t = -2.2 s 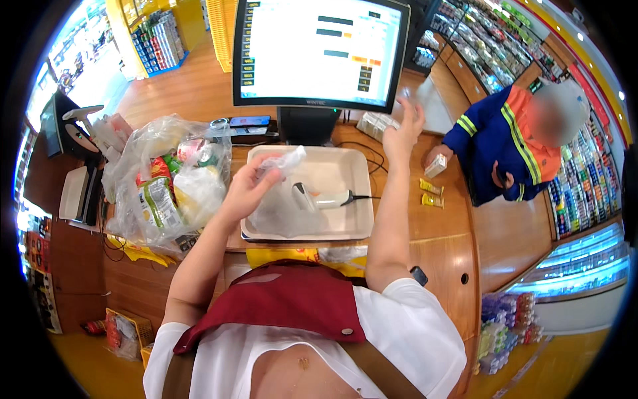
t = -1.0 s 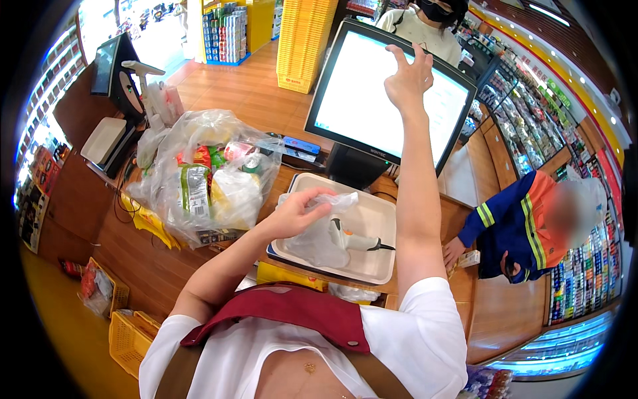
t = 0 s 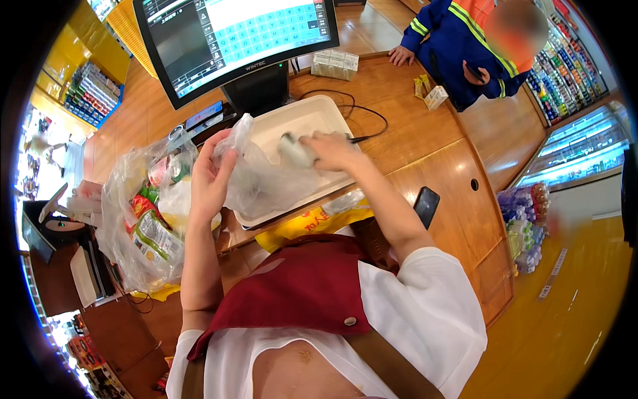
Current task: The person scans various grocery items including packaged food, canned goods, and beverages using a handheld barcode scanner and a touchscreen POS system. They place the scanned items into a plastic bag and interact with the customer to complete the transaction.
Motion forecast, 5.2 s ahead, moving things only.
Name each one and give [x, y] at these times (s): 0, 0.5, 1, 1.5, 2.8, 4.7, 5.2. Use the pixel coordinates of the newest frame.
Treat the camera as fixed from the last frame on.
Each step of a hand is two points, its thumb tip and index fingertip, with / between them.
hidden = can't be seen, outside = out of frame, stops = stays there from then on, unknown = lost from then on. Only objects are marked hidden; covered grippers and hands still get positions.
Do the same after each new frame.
white handheld barcode scanner: [301, 152] [423, 99] [402, 108] [394, 97] [400, 130] stops
multipack of white drink cartons: [335, 64] [335, 64] [335, 64] [349, 77] [370, 87] stops
translucent plastic carrier bag: hidden hidden hidden hidden hidden [430, 172] [393, 112]
left hand: [237, 152]/[234, 132] [356, 122]/[366, 92] [323, 75]/[324, 58] [353, 88]/[340, 68] [328, 237]/[326, 233] [406, 163]/[408, 157] [361, 102]/[360, 106]
right hand: [320, 161]/[306, 140] [418, 99]/[416, 104] [401, 111]/[401, 112] [395, 97]/[396, 98] [416, 141]/[430, 123] [460, 144]/[469, 129] [428, 103]/[432, 109]

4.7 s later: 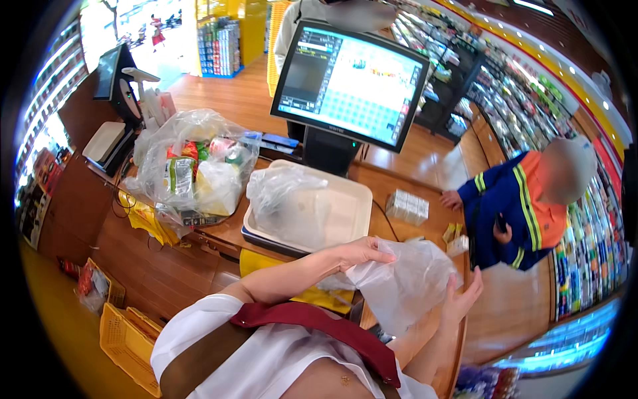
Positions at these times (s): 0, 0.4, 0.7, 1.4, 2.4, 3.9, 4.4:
multipack of white drink cartons: [408, 206] [408, 206] [408, 206] [408, 206] [427, 239] [402, 193] [402, 193]
translucent plastic carrier bag: [407, 281] [410, 223] [416, 214] [408, 197] [429, 204] [402, 186] [402, 186]
left hand: [392, 263]/[397, 262] [389, 203]/[387, 207] [391, 196]/[387, 198] [372, 216]/[375, 216] [430, 195]/[431, 190] [310, 96]/[308, 71] [276, 209]/[288, 154]
right hand: [448, 277]/[463, 269] [441, 236]/[443, 243] [434, 245]/[446, 228] [454, 183]/[450, 172] [436, 226]/[418, 221] [442, 190]/[448, 184] [330, 230]/[321, 208]

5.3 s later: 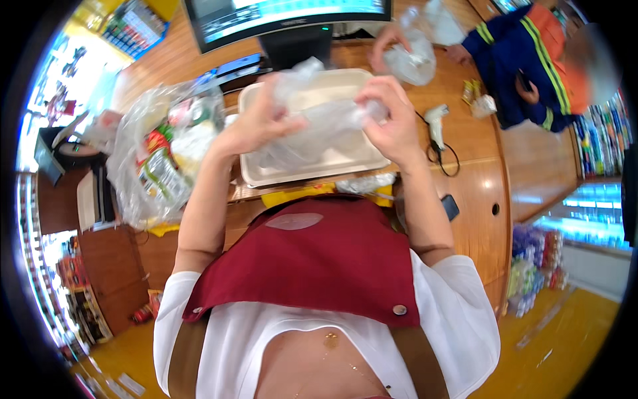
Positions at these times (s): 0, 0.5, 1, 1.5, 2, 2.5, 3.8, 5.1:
white handheld barcode scanner: [436, 122] [436, 122] [436, 122] [437, 114] [460, 136] [497, 153] [485, 147] [485, 147]
thin plastic bag with a small round jar: [314, 120] [273, 134] [260, 144] hidden hidden hidden [360, 90] [200, 227]
small white drink carton: [483, 106] [483, 106] [483, 106] [483, 106] [483, 106] [472, 113] [472, 119] [472, 119]
pair of yellow snack packets: [471, 91] [471, 91] [471, 91] [471, 91] [471, 91] [471, 91] [465, 93] [314, 128]
left hand: [303, 122]/[285, 82] [326, 102]/[314, 126] [313, 142]/[329, 133] [319, 151]/[363, 111] [486, 99]/[473, 79] [463, 107]/[469, 106] [456, 138]/[469, 93] [190, 249]/[169, 225]
right hand: [363, 114]/[358, 98] [334, 118]/[329, 108] [330, 88]/[312, 89] [433, 125]/[452, 116] [455, 142]/[457, 142] [493, 162]/[493, 157] [460, 84]/[476, 73] [314, 34]/[312, 5]

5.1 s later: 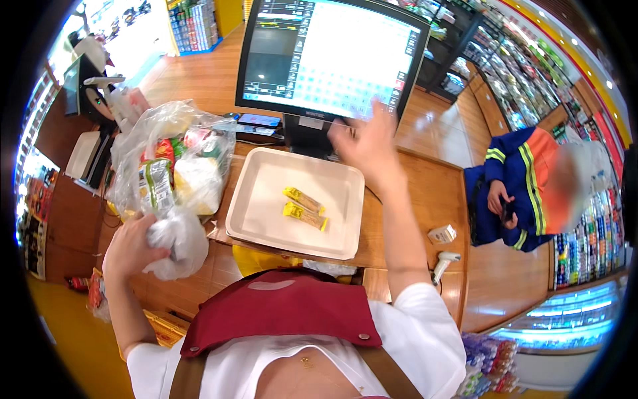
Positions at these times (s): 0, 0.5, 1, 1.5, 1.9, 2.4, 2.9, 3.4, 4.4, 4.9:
white handheld barcode scanner: [445, 262] [445, 262] [445, 262] [445, 262] [445, 262] [445, 262] [445, 262] [445, 262] [476, 273] [514, 265]
thin plastic bag with a small round jar: [177, 242] [164, 251] [164, 247] [164, 254] [184, 227] [261, 201] [294, 195] [302, 202] [300, 199] [306, 197]
pair of yellow snack packets: [304, 208] [304, 208] [304, 208] [304, 208] [297, 202] [464, 249] [420, 215] [422, 223] stops
left hand: [162, 255]/[154, 225] [151, 266]/[142, 236] [151, 261]/[141, 233] [151, 268]/[141, 241] [162, 237]/[161, 206] [243, 196]/[253, 170] [274, 197]/[277, 171] [298, 213]/[293, 190] [309, 205]/[310, 180] [290, 202]/[292, 174]
right hand: [334, 131]/[344, 103] [401, 41]/[413, 28] [350, 55]/[330, 33] [294, 207]/[267, 175] [302, 227]/[302, 187] [454, 247]/[467, 250] [409, 227]/[424, 219] [437, 253]/[457, 238] [473, 264]/[480, 263] [519, 268]/[508, 257]

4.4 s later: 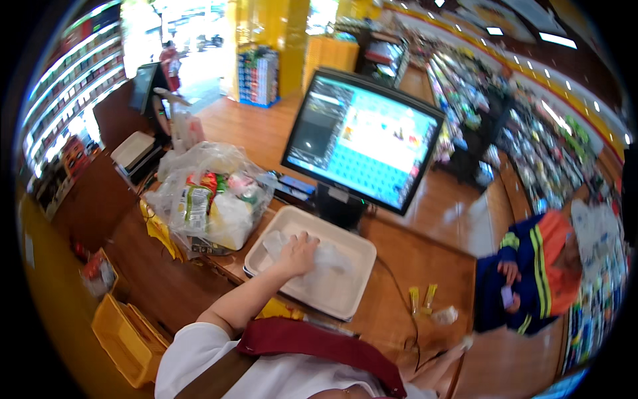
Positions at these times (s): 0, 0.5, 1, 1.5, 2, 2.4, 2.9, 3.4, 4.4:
white handheld barcode scanner: [466, 343] [499, 327] [492, 329] [493, 333] [487, 327] [491, 328] [478, 325] [480, 317] [384, 313]
left hand: [311, 263]/[315, 242] [295, 257]/[301, 234] [294, 258]/[301, 234] [306, 261]/[310, 240] [302, 263]/[305, 239] [293, 261]/[299, 235] [292, 257]/[300, 232] [293, 261]/[301, 235] [313, 265]/[311, 238]
right hand: [464, 336]/[472, 335] [506, 332]/[496, 322] [496, 335]/[487, 325] [498, 335]/[492, 328] [493, 334]/[486, 324] [494, 338]/[484, 329] [482, 325]/[467, 323] [482, 320]/[472, 317] [404, 268]/[419, 254]

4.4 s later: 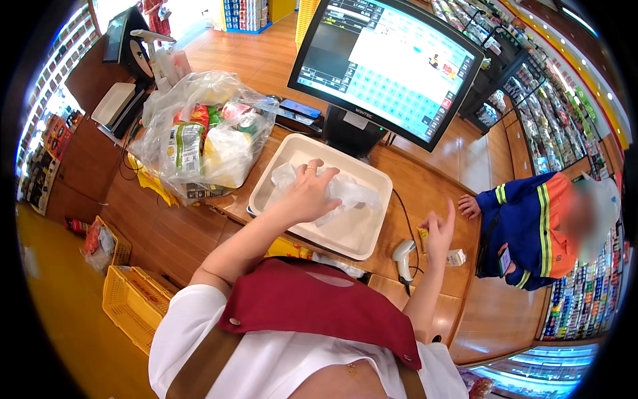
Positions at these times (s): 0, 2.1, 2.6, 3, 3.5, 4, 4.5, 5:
left hand: [337, 204]/[336, 172] [282, 58]/[284, 64] [289, 51]/[290, 52] [293, 50]/[295, 58] stops
right hand: [433, 212]/[448, 199] [460, 285]/[465, 277] [466, 278]/[469, 271] [431, 10]/outside [392, 44]/outside unknown

